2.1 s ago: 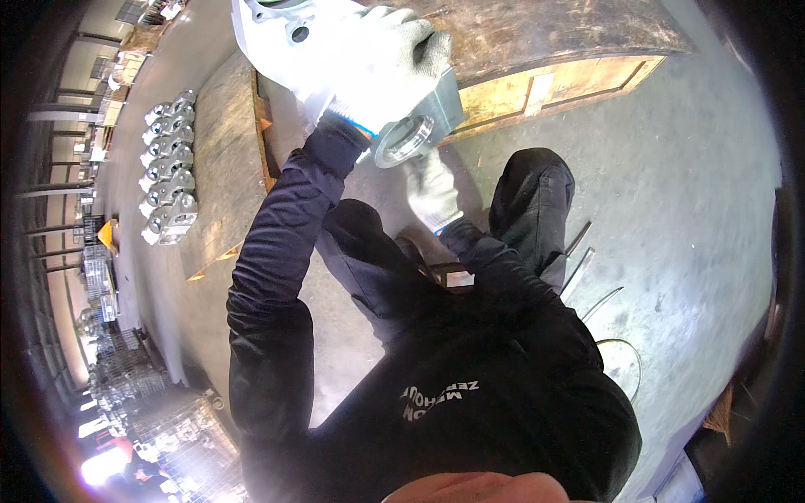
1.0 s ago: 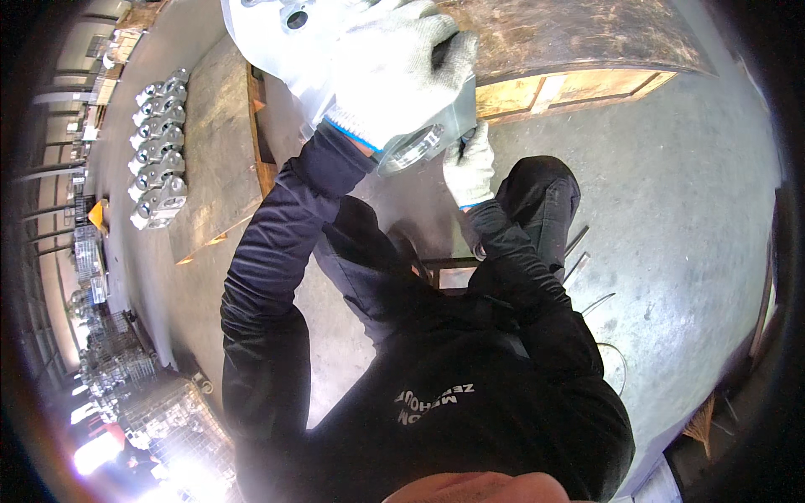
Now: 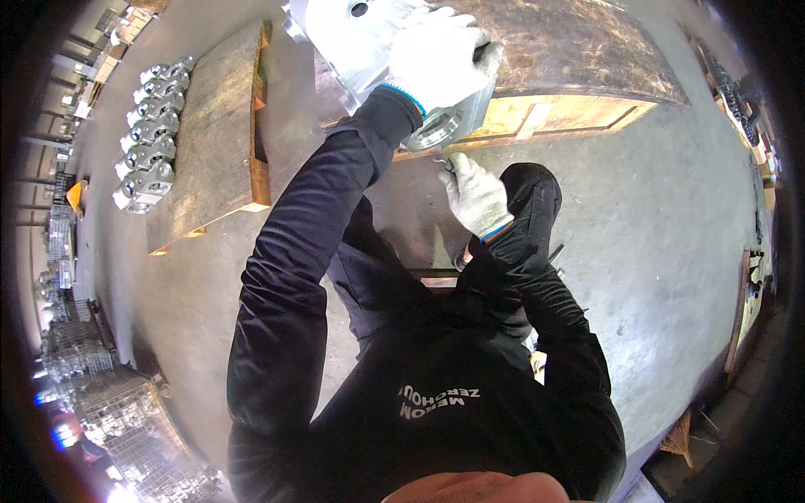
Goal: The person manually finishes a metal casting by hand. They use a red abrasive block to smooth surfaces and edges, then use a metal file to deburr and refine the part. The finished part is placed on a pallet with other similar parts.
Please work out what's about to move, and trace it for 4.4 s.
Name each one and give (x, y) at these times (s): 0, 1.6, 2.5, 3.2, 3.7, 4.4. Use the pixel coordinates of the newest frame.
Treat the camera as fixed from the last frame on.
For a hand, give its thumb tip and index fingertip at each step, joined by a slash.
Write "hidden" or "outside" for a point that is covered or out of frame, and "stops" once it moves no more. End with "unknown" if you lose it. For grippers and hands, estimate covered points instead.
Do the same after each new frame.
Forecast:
large silver metal casting: (375, 44) (393, 40) (402, 33) (390, 35) (385, 40) (384, 38)
blue-handled deburring tool: (444, 163) (437, 140) (424, 130) (424, 168) (435, 191) (454, 189)
left hand: (492, 59)/(473, 49) (443, 121)/(443, 104) (444, 123)/(443, 111) (444, 119)/(446, 102) (454, 111)/(445, 100) (424, 166)/(402, 95)
right hand: (445, 176)/(456, 165) (430, 142)/(434, 137) (412, 130)/(415, 124) (416, 166)/(426, 158) (418, 195)/(427, 194) (430, 177)/(445, 157)

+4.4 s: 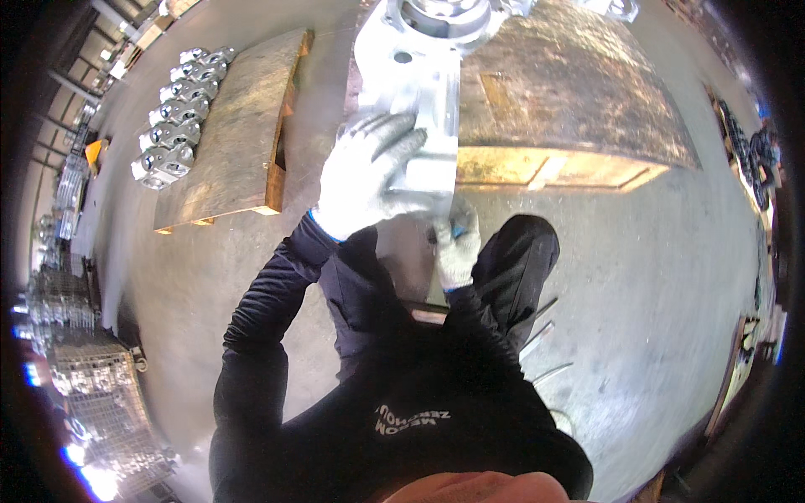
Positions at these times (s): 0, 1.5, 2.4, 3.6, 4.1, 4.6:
large silver metal casting: (413, 78) (445, 26) (459, 71) (469, 74) (447, 50) (447, 50)
blue-handled deburring tool: (457, 230) (519, 110) hidden (536, 329) stops
red abrasive pad: hidden hidden hidden (487, 387) (608, 205) (452, 211)
left hand: (429, 204)/(420, 135) (448, 102)/(446, 69) (429, 112)/(414, 78) (443, 114)/(408, 77) (440, 171)/(416, 135) (436, 221)/(436, 197)
right hand: (435, 215)/(453, 198) (512, 114)/(527, 107) (485, 360)/(489, 365) (495, 361)/(496, 355) (629, 247)/(634, 229) (463, 203)/(469, 181)

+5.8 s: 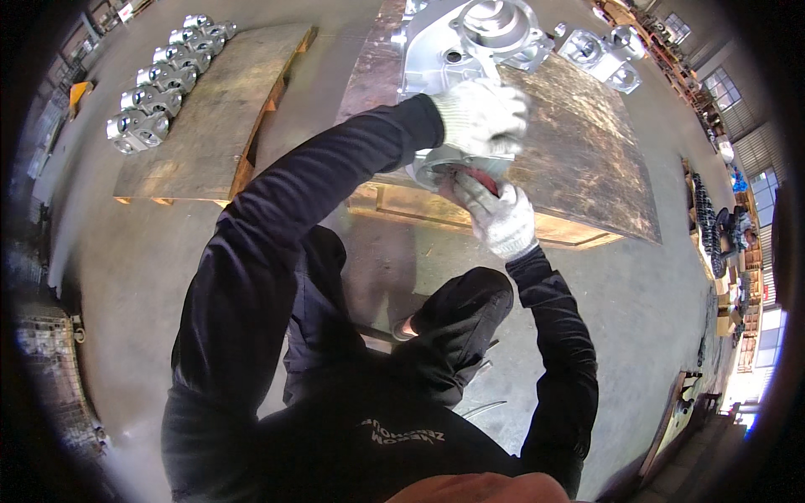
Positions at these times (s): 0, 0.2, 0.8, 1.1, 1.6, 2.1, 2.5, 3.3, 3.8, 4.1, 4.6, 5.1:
large silver metal casting: (459, 65) (458, 66) (452, 73) (455, 69) (455, 64) (457, 90) (454, 91) (448, 99) (454, 96) (454, 101) (452, 93) (450, 83)
red abrasive pad: (478, 180) (431, 193) (432, 193) (445, 204) (467, 188) (517, 173) (495, 31) (470, 44) (498, 44) (475, 42) (513, 103) (505, 171)
left hand: (513, 146)/(522, 128) (510, 145)/(514, 131) (502, 142)/(513, 131) (504, 143)/(515, 130) (509, 143)/(507, 132) (528, 48)/(529, 31) outside outside outside outside outside (522, 0)/outside
right hand: (470, 204)/(458, 182) (431, 193)/(435, 175) (426, 205)/(436, 180) (460, 190)/(447, 185) (460, 214)/(454, 186) (510, 196)/(524, 157) (502, 53)/(503, 34) (471, 50)/(467, 53) (496, 22)/(486, 22) (480, 51)/(497, 52) (509, 104)/(511, 113) (512, 159)/(506, 145)

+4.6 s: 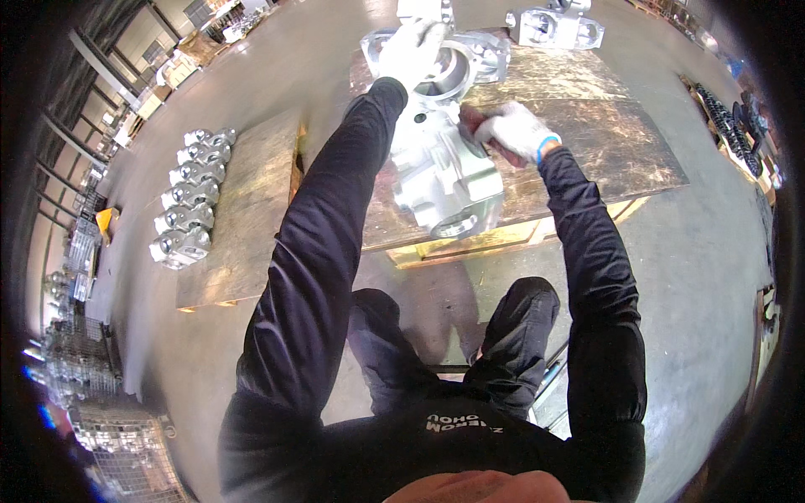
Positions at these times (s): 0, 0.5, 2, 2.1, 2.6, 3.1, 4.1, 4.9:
large silver metal casting: (438, 141) (432, 133) (453, 156) (452, 155) (461, 146) (457, 140) (456, 151) (459, 151)
red abrasive pad: (488, 132) (509, 195) (377, 228) (397, 224) (428, 223) (391, 221) (433, 190) (417, 221)
left hand: (435, 32)/(434, 24) (451, 30)/(432, 28) (373, 157)/(371, 137) (372, 156)/(370, 137) (376, 227)/(366, 218) (394, 225)/(390, 216) (433, 203)/(422, 187) (413, 237)/(415, 215)
right hand: (484, 136)/(491, 141) (508, 183)/(502, 169) (380, 232)/(381, 223) (390, 234)/(394, 221) (431, 211)/(421, 203) (522, 73)/(515, 68) (517, 80)/(513, 77) (510, 165)/(527, 147)

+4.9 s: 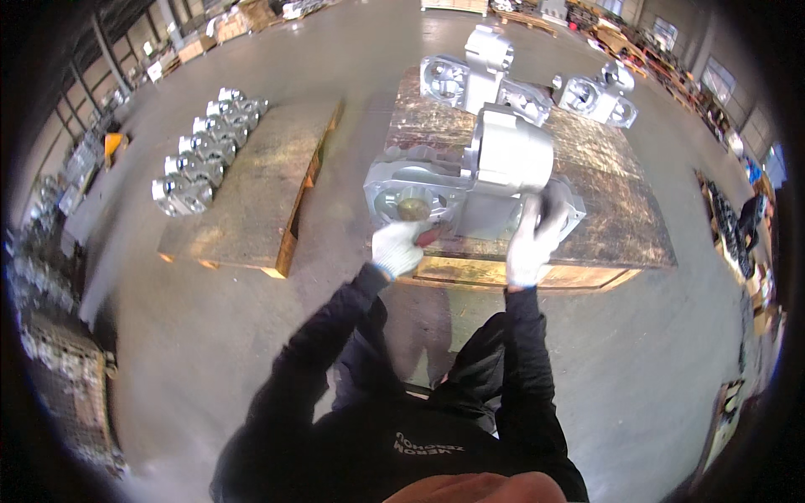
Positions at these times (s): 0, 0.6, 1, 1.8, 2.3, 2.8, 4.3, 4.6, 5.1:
large silver metal casting: (488, 182) (488, 182) (491, 205) (483, 209) (480, 205) (480, 188) (474, 190) stops
red abrasive pad: (429, 235) (526, 247) (540, 225) (508, 236) (526, 246) (519, 261) (534, 244) (536, 246) (528, 240)
left hand: (422, 248)/(429, 230) (497, 264)/(502, 246) (518, 142)/(548, 159) (510, 185)/(520, 171) (509, 188)/(517, 168) (521, 258)/(511, 242) (536, 236)/(536, 235) (536, 239)/(539, 232) (537, 253)/(529, 250)
right hand: (530, 205)/(547, 195) (517, 258)/(536, 235) (536, 239)/(540, 230) (509, 243)/(514, 232) (540, 239)/(528, 225) (529, 257)/(528, 243) (563, 192)/(568, 187) (560, 194)/(563, 188) (563, 192)/(563, 192)

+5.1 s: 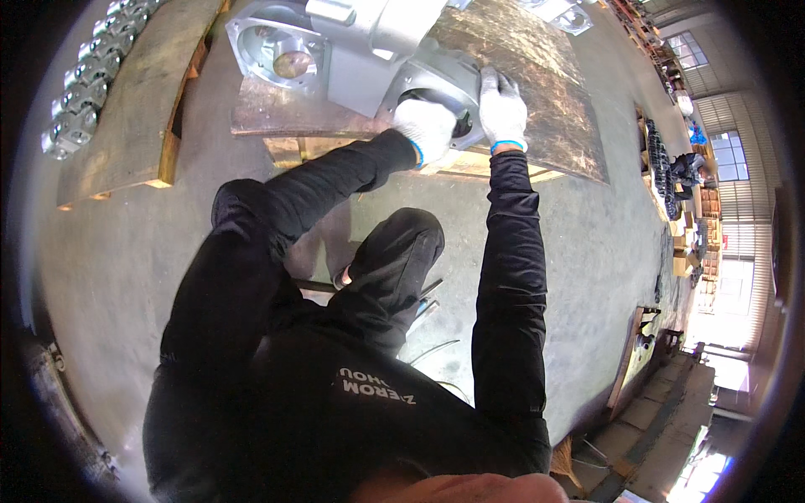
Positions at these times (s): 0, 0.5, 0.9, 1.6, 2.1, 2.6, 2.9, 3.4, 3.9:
large silver metal casting: (367, 60) (371, 51) (369, 54) (360, 52) (373, 55) (355, 56) (352, 52) stops
red abrasive pad: (436, 120) (426, 112) (453, 123) (463, 183) (480, 156) (405, 166) (422, 157) (413, 158) (425, 158)
left hand: (446, 136)/(436, 132) (419, 107)/(426, 105) (438, 142)/(443, 127) (430, 147)/(412, 88) outside outside outside outside outside
right hand: (489, 71)/(488, 71) (488, 71)/(487, 74) (489, 71)/(493, 73) (481, 183)/(464, 166) (477, 146)/(483, 137) (416, 200)/(417, 158) (419, 178)/(421, 139) (406, 184)/(408, 146) (421, 163)/(415, 148)

